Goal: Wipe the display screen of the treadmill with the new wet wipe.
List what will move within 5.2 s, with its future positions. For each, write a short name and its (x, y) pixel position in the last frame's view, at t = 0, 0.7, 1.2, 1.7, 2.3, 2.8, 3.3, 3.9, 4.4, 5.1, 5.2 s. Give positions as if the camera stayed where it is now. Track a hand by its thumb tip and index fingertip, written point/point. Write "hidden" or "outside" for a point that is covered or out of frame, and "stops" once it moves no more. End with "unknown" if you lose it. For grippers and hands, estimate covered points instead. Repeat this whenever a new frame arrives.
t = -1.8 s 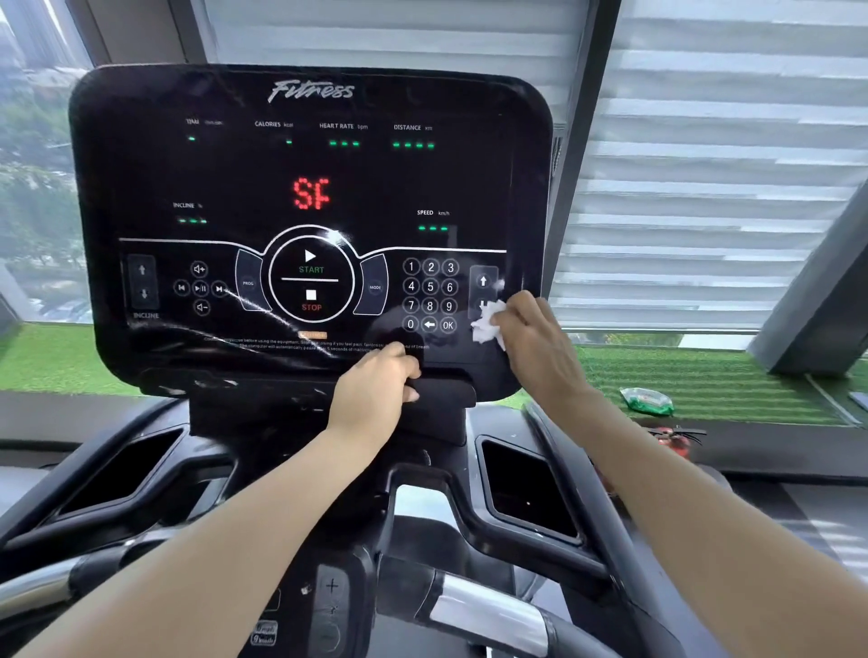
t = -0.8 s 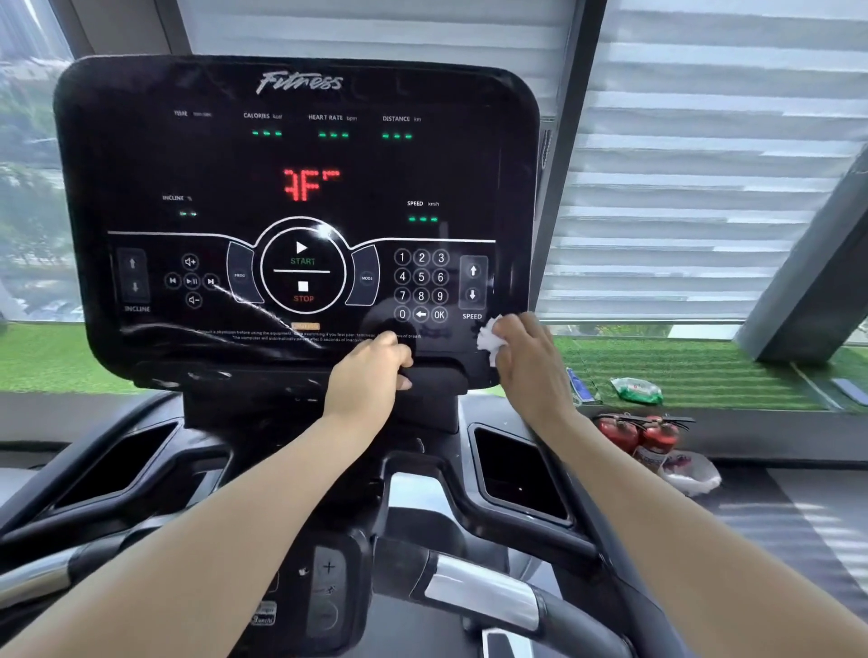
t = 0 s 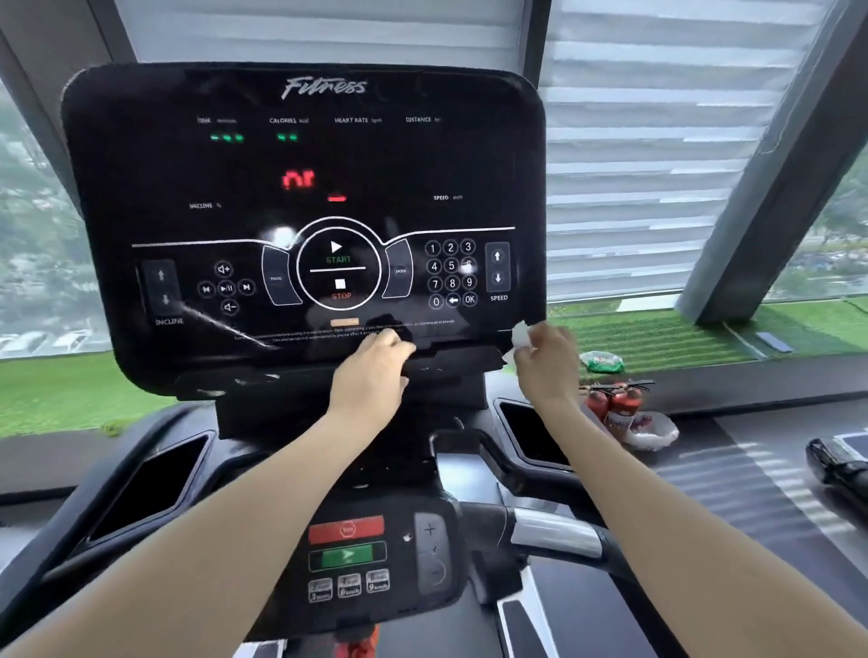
white wet wipe: (518, 341) (465, 366) (484, 364) (484, 363) (429, 378) (411, 375) (399, 379) (383, 382) (371, 385) (297, 388) (252, 386)
left hand: (404, 371)/(413, 337) (311, 387)/(322, 357) (309, 384)/(320, 357) (309, 382)/(321, 357) (306, 381)/(321, 355) (307, 376)/(323, 353) (284, 404)/(295, 365) (258, 404)/(272, 372) (209, 412)/(217, 361) (208, 404)/(213, 365) (207, 403)/(210, 365)
right hand: (528, 346)/(525, 338) (485, 378)/(468, 366) (496, 370)/(485, 362) (498, 370)/(485, 362) (445, 389)/(437, 381) (423, 378)/(419, 372) (415, 385)/(409, 376) (402, 387)/(391, 377) (392, 395)/(380, 386) (320, 382)/(306, 379) (275, 377)/(264, 377)

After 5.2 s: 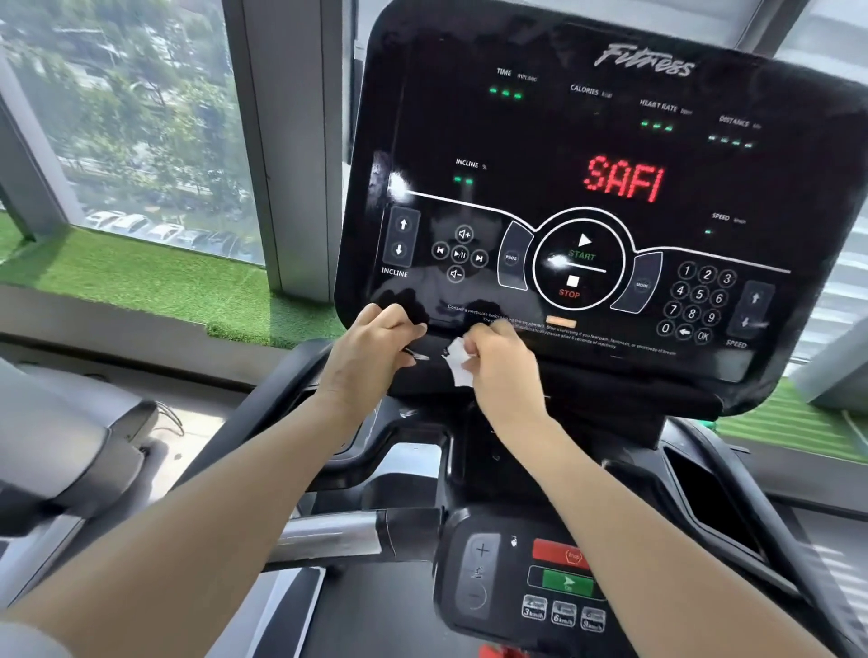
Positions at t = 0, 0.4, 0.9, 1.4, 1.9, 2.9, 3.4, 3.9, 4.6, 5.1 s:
white wet wipe: (458, 361) (474, 357) (449, 358) (439, 346) (405, 359) (396, 364) (455, 366) (443, 374) (468, 357) (417, 352)
left hand: (404, 362)/(418, 326) (404, 360)/(421, 324) (404, 362)/(420, 325) (390, 355)/(398, 320) (373, 358)/(400, 329) (364, 358)/(397, 325) (364, 359)/(394, 322) stops
right hand: (482, 358)/(473, 356) (495, 357)/(499, 363) (460, 356)/(465, 346) (449, 343)/(447, 310) (425, 356)/(414, 356) (421, 375)/(410, 365) (478, 373)/(464, 365) (469, 371)/(461, 373) (478, 357)/(483, 364) (438, 371)/(434, 370)

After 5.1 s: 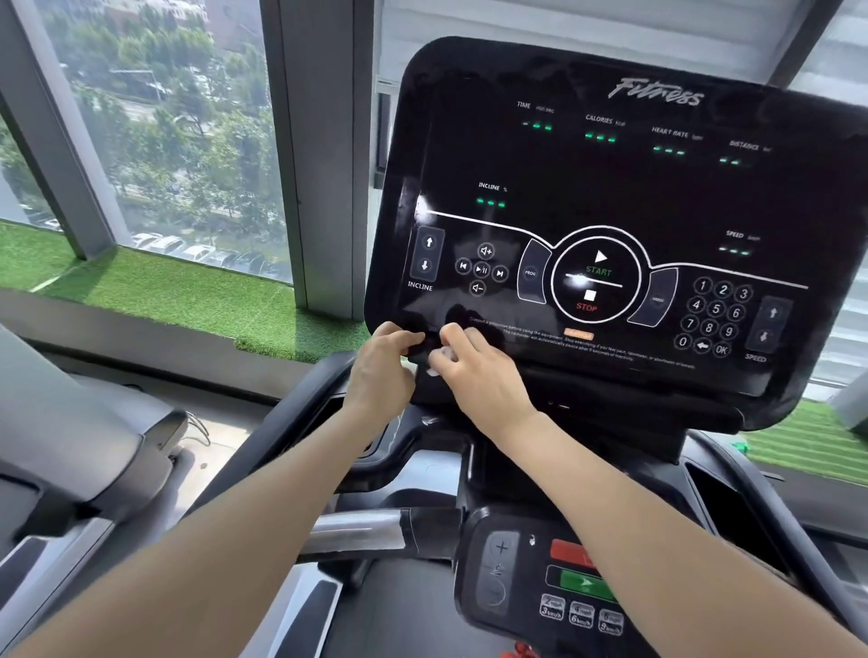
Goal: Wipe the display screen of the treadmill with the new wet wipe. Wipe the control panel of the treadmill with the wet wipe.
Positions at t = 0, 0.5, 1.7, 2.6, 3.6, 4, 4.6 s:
white wet wipe: (439, 361) (527, 388) (713, 441) (802, 462) (775, 476) (711, 465) (722, 458)
left hand: (391, 366)/(420, 329) (406, 372)/(418, 328) (654, 429)/(680, 396) (791, 471)/(772, 451) (711, 479)/(718, 470) (706, 475)/(692, 457) (708, 472)/(705, 448)
right hand: (459, 379)/(455, 378) (546, 389)/(530, 392) (748, 443)/(721, 438) (810, 475)/(828, 457) (781, 475)/(775, 463) (722, 473)/(717, 484) (736, 471)/(740, 474)

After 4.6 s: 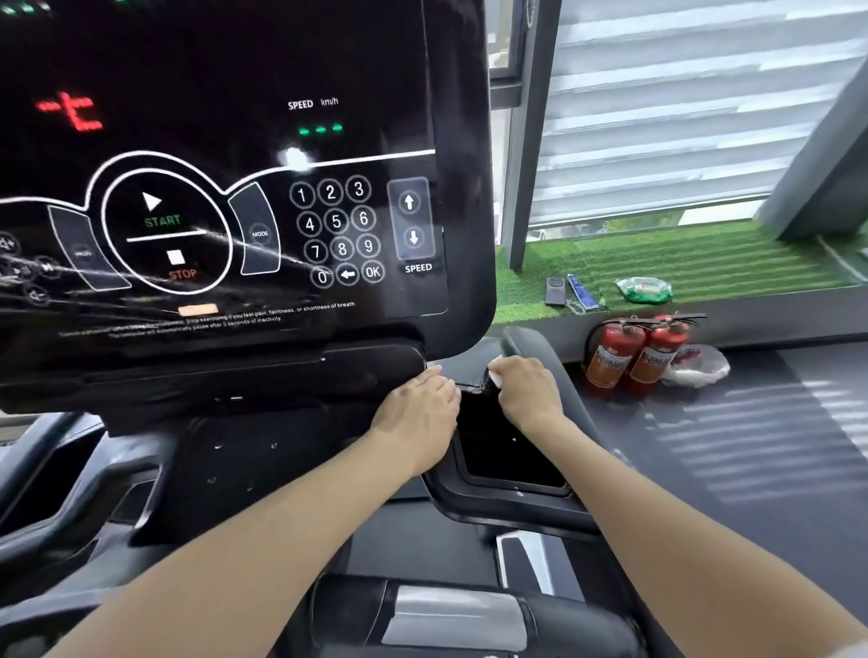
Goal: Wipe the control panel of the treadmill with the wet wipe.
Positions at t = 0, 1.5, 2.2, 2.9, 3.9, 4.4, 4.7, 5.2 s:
white wet wipe: (495, 372) (472, 379) (456, 417) (449, 420) (460, 449) (536, 467) (508, 487) (499, 487)
left hand: (461, 401)/(469, 370) (442, 420)/(451, 405) (413, 447)/(423, 431) (403, 450)/(430, 421) (392, 448)/(433, 416) (443, 462)/(472, 453) (463, 494)/(486, 478) (451, 494)/(480, 483)
right hand: (516, 379)/(507, 387) (496, 388)/(470, 368) (481, 425)/(446, 415) (472, 420)/(439, 415) (487, 449)/(446, 444) (568, 461)/(521, 456) (530, 482)/(495, 470) (509, 489)/(496, 486)

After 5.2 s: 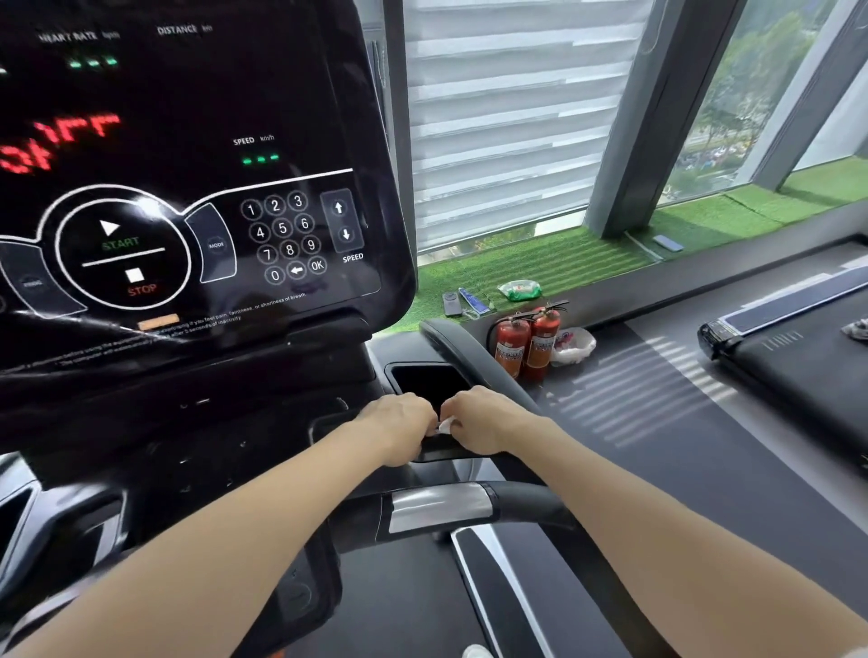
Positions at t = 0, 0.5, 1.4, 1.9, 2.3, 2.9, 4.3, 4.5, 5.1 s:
white wet wipe: (446, 425) (463, 424) (478, 418) (484, 418) (448, 422) (390, 392) (341, 403) (336, 401) (341, 408)
left hand: (411, 440)/(431, 428) (409, 439)/(426, 433) (409, 437)/(433, 429) (412, 436)/(433, 429) (396, 424)/(414, 414) (376, 397)/(374, 389) (289, 437)/(309, 409) (287, 438)/(306, 413) (278, 434)/(306, 415)
right hand: (454, 421)/(444, 427) (468, 416)/(462, 424) (484, 411)/(477, 425) (491, 413)/(479, 416) (449, 419)/(439, 421) (399, 386)/(383, 374) (357, 408)/(353, 414) (339, 389)/(338, 396) (370, 427)/(366, 427)

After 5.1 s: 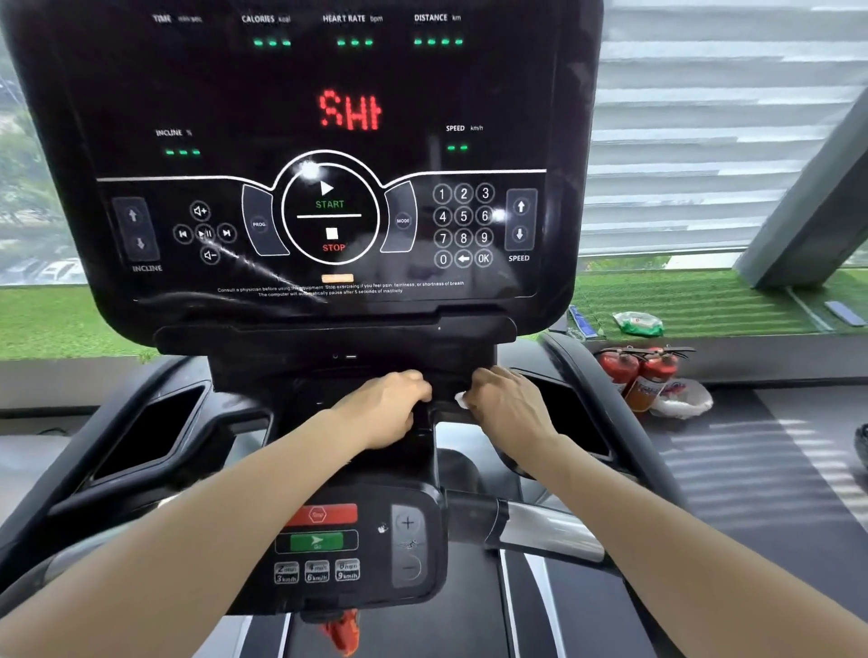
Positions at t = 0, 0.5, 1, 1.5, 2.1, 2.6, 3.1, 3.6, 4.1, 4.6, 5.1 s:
white wet wipe: (462, 399) (471, 385) (481, 394) (442, 379) (404, 393) (481, 382) (410, 393) (375, 432) (375, 407) (375, 412) (372, 455)
left hand: (403, 406)/(428, 395) (398, 408)/(427, 395) (404, 408)/(429, 390) (384, 414)/(404, 388) (376, 422)/(392, 391) (382, 423)/(406, 389) (355, 432)/(383, 396) (331, 432)/(356, 393) stops
right hand: (483, 426)/(484, 426) (483, 383)/(483, 393) (482, 379)/(487, 401) (462, 380)/(446, 378) (414, 390)/(401, 388) (501, 389)/(485, 377) (423, 396)/(408, 386) (378, 427)/(371, 425) (379, 405)/(373, 409) (376, 411)/(379, 415) (382, 455)/(380, 458)

